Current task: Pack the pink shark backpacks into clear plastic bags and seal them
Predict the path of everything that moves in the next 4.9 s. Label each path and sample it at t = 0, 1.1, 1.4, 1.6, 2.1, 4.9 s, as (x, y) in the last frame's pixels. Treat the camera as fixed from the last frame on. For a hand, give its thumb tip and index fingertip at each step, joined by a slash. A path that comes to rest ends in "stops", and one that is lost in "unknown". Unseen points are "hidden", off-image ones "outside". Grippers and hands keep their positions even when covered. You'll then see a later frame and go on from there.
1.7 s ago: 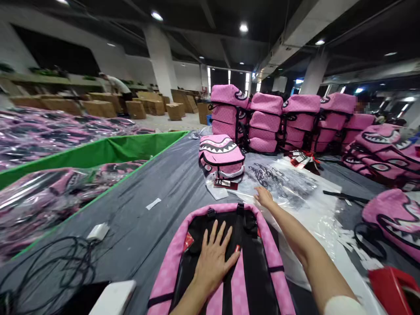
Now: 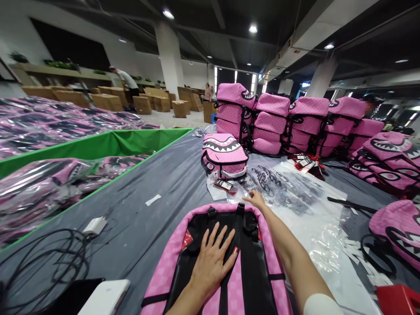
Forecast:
pink shark backpack: (218, 270) (218, 270) (218, 270) (218, 270) (218, 270) outside
clear plastic bag: (282, 194) (262, 246) (269, 245) (266, 281) (261, 282) (207, 295)
right hand: (245, 196)/(248, 196) outside (350, 312)/(324, 303) outside/(276, 310) (276, 275)/(276, 280) outside/(294, 289)

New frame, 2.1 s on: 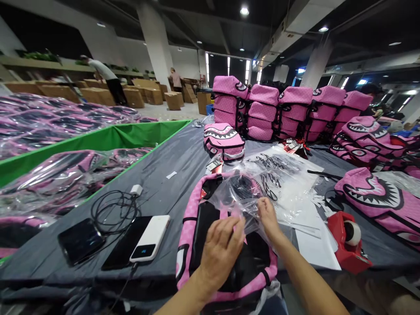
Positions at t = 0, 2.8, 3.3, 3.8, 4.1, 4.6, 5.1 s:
pink shark backpack: (226, 236) (221, 237) (221, 223) (222, 211) (224, 200) stops
clear plastic bag: (248, 194) (219, 212) (221, 215) (223, 217) (220, 209) stops
left hand: (236, 229)/(241, 217) (150, 255)/(155, 240) unknown
right hand: (257, 198)/(259, 204) (278, 226)/(272, 217) unknown

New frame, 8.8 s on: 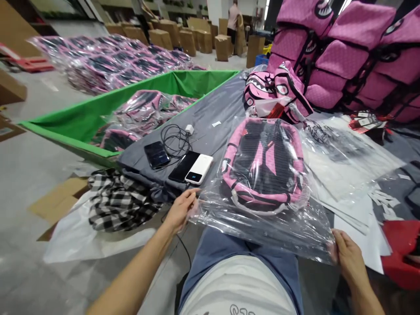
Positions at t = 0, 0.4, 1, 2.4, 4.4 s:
clear plastic bag: (264, 184) (263, 181) (262, 173) (262, 173) (256, 164)
left hand: (197, 195)/(200, 194) (198, 218)/(209, 213) (215, 186)/(215, 181) (248, 204)/(247, 206) (250, 191)/(243, 195)
right hand: (331, 230)/(329, 233) (335, 249)/(328, 242) (331, 214)/(323, 214) (337, 219)/(327, 217) (390, 254)/(391, 278)

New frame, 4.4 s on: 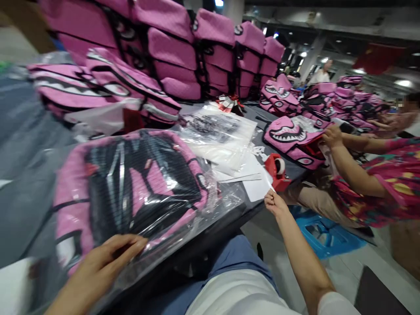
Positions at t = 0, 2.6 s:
clear plastic bag: (139, 197) (171, 189)
left hand: (145, 240)/(145, 248) (109, 261)/(107, 267)

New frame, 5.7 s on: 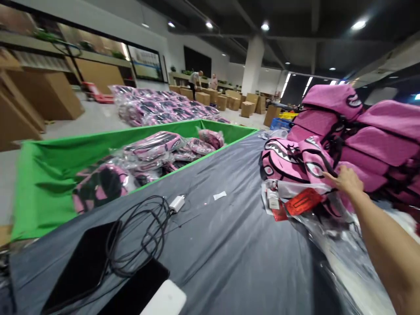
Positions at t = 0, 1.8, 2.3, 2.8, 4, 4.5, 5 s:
pink shark backpack: (320, 171) hidden hidden hidden outside hidden hidden

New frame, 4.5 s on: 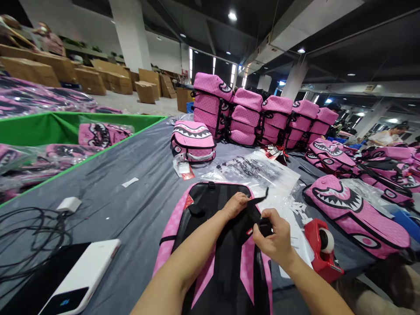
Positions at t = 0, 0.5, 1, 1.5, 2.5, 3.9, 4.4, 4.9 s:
pink shark backpack: (217, 249) (219, 265) (221, 246) (218, 237) (212, 249) (205, 241) (209, 238) (207, 250)
left hand: (249, 203)/(252, 206) (253, 193)/(258, 191) (240, 260)/(233, 272) (206, 174)/(202, 176) (201, 202)/(199, 195) (217, 215)/(218, 203) (215, 213)/(217, 202) (215, 209)/(213, 198)
right hand: (254, 222)/(258, 220) (252, 191)/(256, 184) (231, 188)/(234, 185) (230, 192)/(231, 187) (219, 197)/(219, 193) (226, 195)/(224, 189) (187, 194)/(183, 189) (184, 190)/(179, 187)

